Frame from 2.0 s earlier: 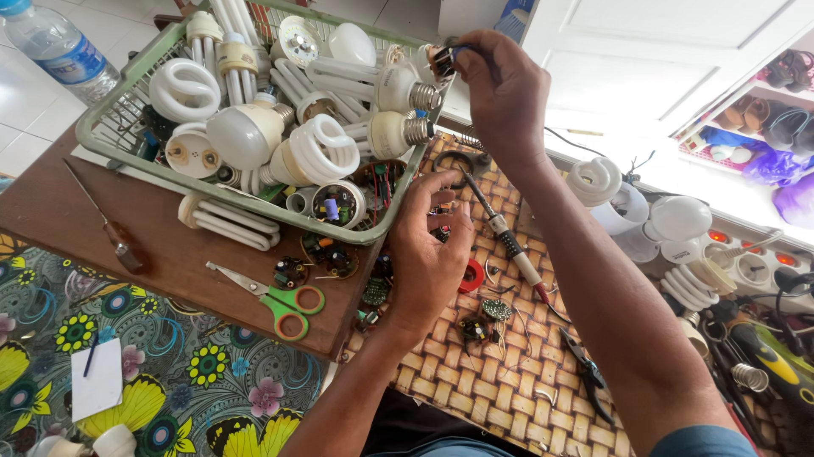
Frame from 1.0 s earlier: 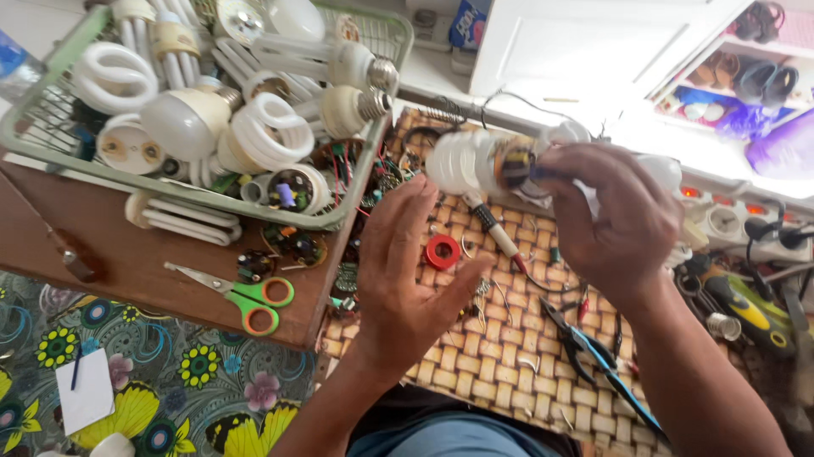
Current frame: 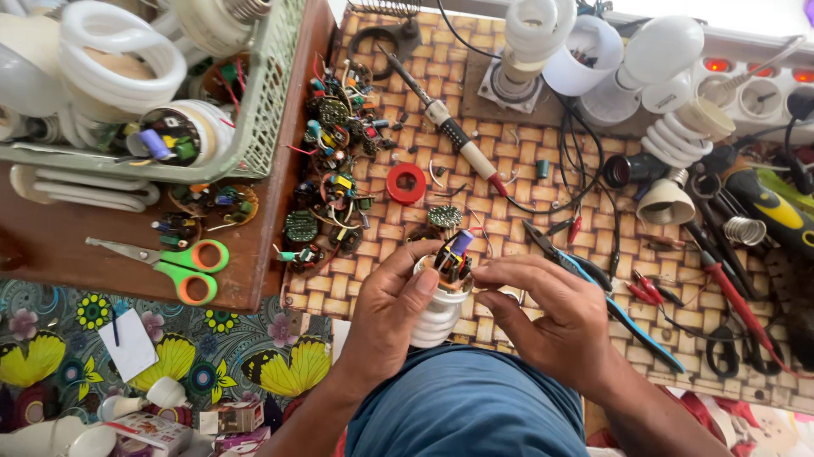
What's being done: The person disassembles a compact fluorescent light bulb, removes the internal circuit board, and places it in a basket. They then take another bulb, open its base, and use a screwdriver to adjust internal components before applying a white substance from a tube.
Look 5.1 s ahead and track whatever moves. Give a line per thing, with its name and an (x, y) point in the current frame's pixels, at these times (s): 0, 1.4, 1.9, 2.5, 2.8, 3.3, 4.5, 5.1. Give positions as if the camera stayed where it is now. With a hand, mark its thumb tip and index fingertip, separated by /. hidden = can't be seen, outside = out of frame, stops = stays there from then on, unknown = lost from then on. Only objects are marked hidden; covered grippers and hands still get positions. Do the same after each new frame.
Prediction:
white spiral fluorescent bulb: (434, 308) (514, 313) (495, 298) (487, 303) (486, 305) (486, 314) stops
round circuit board with purple capacitor: (453, 264) (526, 271) (527, 280) (525, 288) (525, 290) (524, 303) stops
black-handled needle-nose pliers: (557, 255) (557, 264) (595, 274) (592, 326) (585, 329) (579, 339) stops
left hand: (433, 275)/(445, 246) (521, 291)/(523, 257) (538, 311)/(515, 260) (533, 316)/(510, 263) (533, 320)/(508, 267) (533, 334)/(508, 279) (535, 332)/(512, 279) (529, 326)/(510, 279)
right hand: (479, 297)/(479, 275) (557, 278)/(586, 253) (584, 272)/(607, 277) (588, 334)/(606, 327) (578, 335)/(608, 338) (575, 344)/(593, 340) (577, 341)/(601, 342) (584, 341)/(609, 354)

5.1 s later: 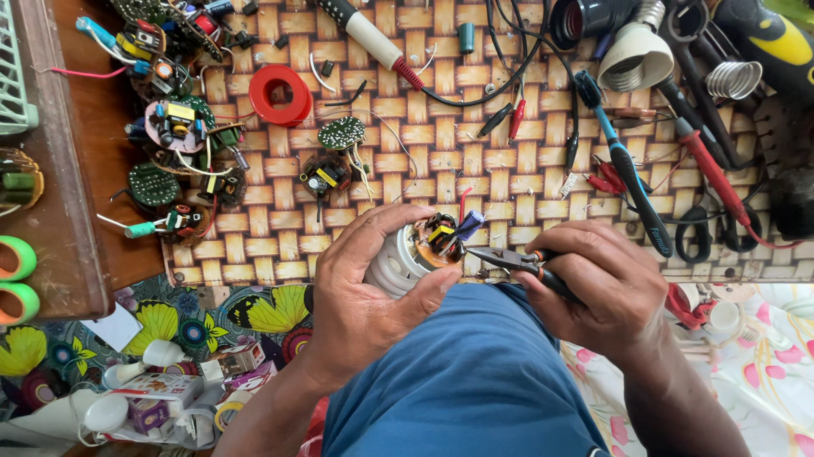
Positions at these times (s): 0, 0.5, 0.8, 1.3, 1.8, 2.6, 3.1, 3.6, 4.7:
white spiral fluorescent bulb: (398, 261) (396, 255) (399, 256) (399, 253) (410, 266) (413, 277) (411, 268) (407, 265) (420, 296)
round circuit board with purple capacitor: (441, 240) (436, 231) (438, 232) (439, 227) (442, 236) (444, 238) (444, 235) (436, 224) (442, 231)
left hand: (452, 271)/(424, 213) (448, 261)/(418, 209) (451, 260)/(425, 208) (448, 255)/(426, 209) (437, 263)/(430, 214) (442, 267)/(435, 225) (444, 265)/(437, 222) (431, 255)/(423, 213) (420, 248)/(445, 252)
right hand: (522, 275)/(556, 281) (526, 278)/(557, 288) (521, 274)/(556, 284) (518, 265)/(545, 274) (521, 275)/(548, 284) (521, 274)/(551, 280) (523, 270)/(553, 280) (528, 268)/(556, 280) (534, 280)/(543, 268)

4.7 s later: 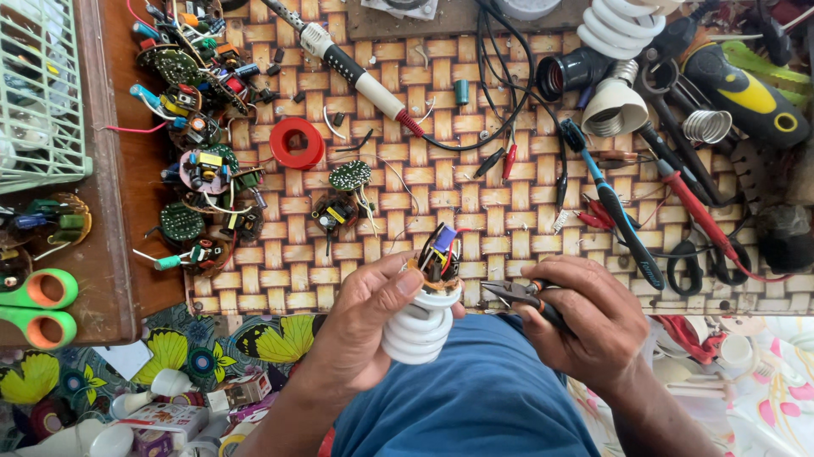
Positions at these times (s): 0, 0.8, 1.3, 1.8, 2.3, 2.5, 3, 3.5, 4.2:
white spiral fluorescent bulb: (418, 325) (411, 309) (408, 307) (409, 306) (418, 306) (421, 306) (412, 304) stops
left hand: (418, 280)/(442, 283) (432, 295)/(430, 256) (435, 294)/(431, 256) (438, 294)/(433, 255) (439, 290)/(434, 253) (443, 294)/(437, 253) (443, 295)/(435, 254) (441, 291)/(437, 251) (431, 289)/(432, 250)
right hand: (524, 311)/(534, 299) (514, 305)/(533, 299) (517, 298)/(536, 291) (512, 300)/(541, 299) (514, 299)/(538, 299) (512, 296)/(532, 306) (512, 303)/(534, 307) (513, 301)/(534, 305) (515, 295)/(536, 302)

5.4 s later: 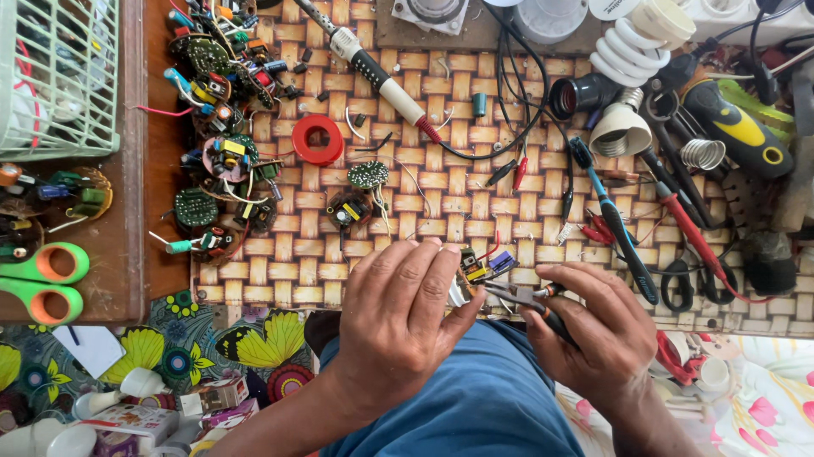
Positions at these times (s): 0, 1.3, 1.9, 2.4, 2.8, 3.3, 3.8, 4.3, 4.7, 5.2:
white spiral fluorescent bulb: (448, 289) (438, 280) (426, 263) (422, 261) (421, 257) (422, 256) (443, 281) (445, 292) (450, 290) (451, 290)
black-handled needle-nose pliers: (532, 298) (522, 293) (527, 303) (513, 300) (512, 294) (509, 299) (538, 289) (530, 304) stops
left hand: (489, 291)/(453, 255) (483, 285)/(459, 255) (474, 286)/(465, 254) (474, 286)/(467, 256) (472, 282)/(466, 249) (469, 272)/(455, 245) (476, 286)/(451, 249) (486, 300)/(462, 257) (489, 294)/(460, 254) (484, 290)/(456, 254)
right hand: (531, 312)/(539, 302) (519, 300)/(533, 299) (518, 307)/(530, 320) (527, 304)/(562, 344) (525, 298)/(559, 340) (521, 302)/(554, 346) (541, 302)/(537, 345) (524, 312)/(540, 312) (525, 316)/(547, 327) (528, 315)/(552, 326)

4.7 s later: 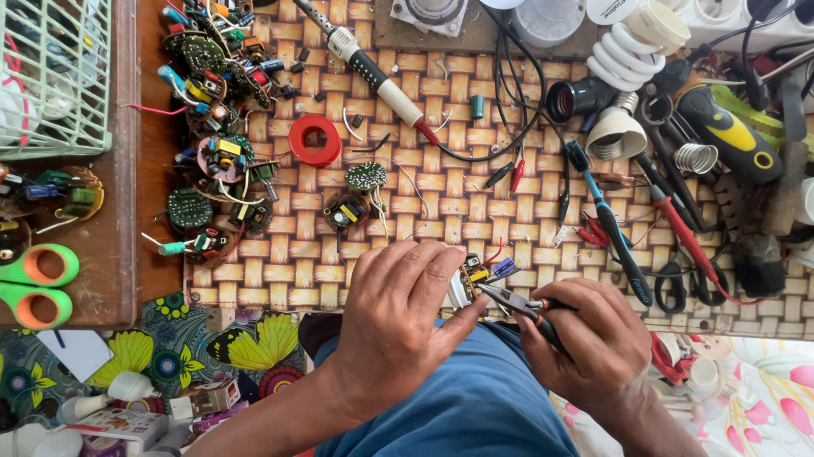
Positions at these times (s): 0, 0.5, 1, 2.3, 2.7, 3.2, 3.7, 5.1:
white spiral fluorescent bulb: (450, 289) (451, 290) (455, 293) (452, 303) (441, 310) (434, 323) (439, 308) (429, 317)
round circuit board with purple capacitor: (477, 275) (478, 276) (481, 278) (477, 294) (466, 307) (459, 324) (459, 302) (459, 306)
black-handled needle-nose pliers: (528, 307) (532, 307) (528, 305) (527, 312) (519, 315) (519, 322) (522, 311) (561, 324)
left hand: (488, 294)/(460, 254) (484, 290)/(457, 254) (485, 296)/(460, 255) (478, 320)/(461, 272) (464, 341)/(464, 285) (450, 357)/(447, 306) (453, 337)/(444, 291) (464, 328)/(442, 285)
right hand: (524, 316)/(545, 327) (527, 315)/(550, 325) (526, 314)/(537, 312) (528, 326)/(551, 314) (533, 324)/(550, 316) (543, 355)/(559, 312) (549, 326)/(556, 309) (543, 312)/(562, 315)

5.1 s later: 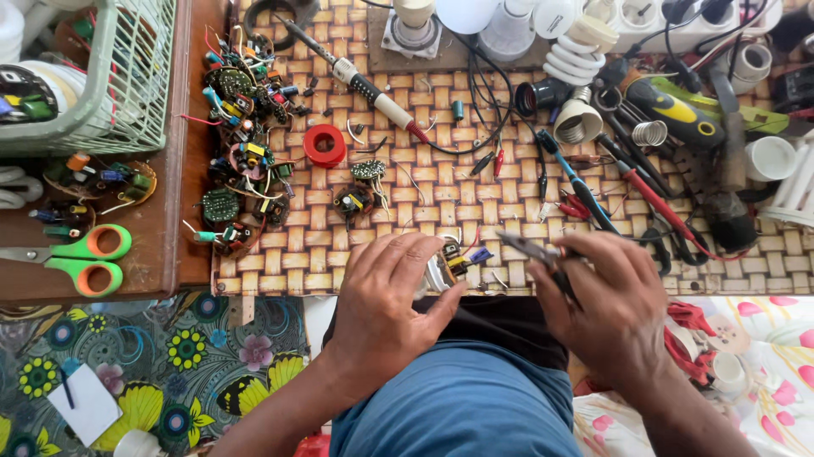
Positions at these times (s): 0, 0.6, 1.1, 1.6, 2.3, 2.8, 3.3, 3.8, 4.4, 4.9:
white spiral fluorescent bulb: (431, 274) (425, 230) (181, 112) outside outside outside outside outside outside hidden
round circuit board with purple capacitor: (457, 261) (456, 208) (206, 61) outside outside outside outside outside outside (324, 56)
black-handled needle-nose pliers: (544, 256) (528, 233) (516, 215) stops
left hand: (464, 283)/(440, 242) (470, 236)/(443, 188) (271, 125)/(152, 23) outside outside outside outside outside outside (42, 90)/(8, 56)
right hand: (532, 262)/(551, 267) (472, 210)/(473, 199) (218, 56)/(224, 30) outside outside outside outside outside outside (340, 66)/(340, 37)

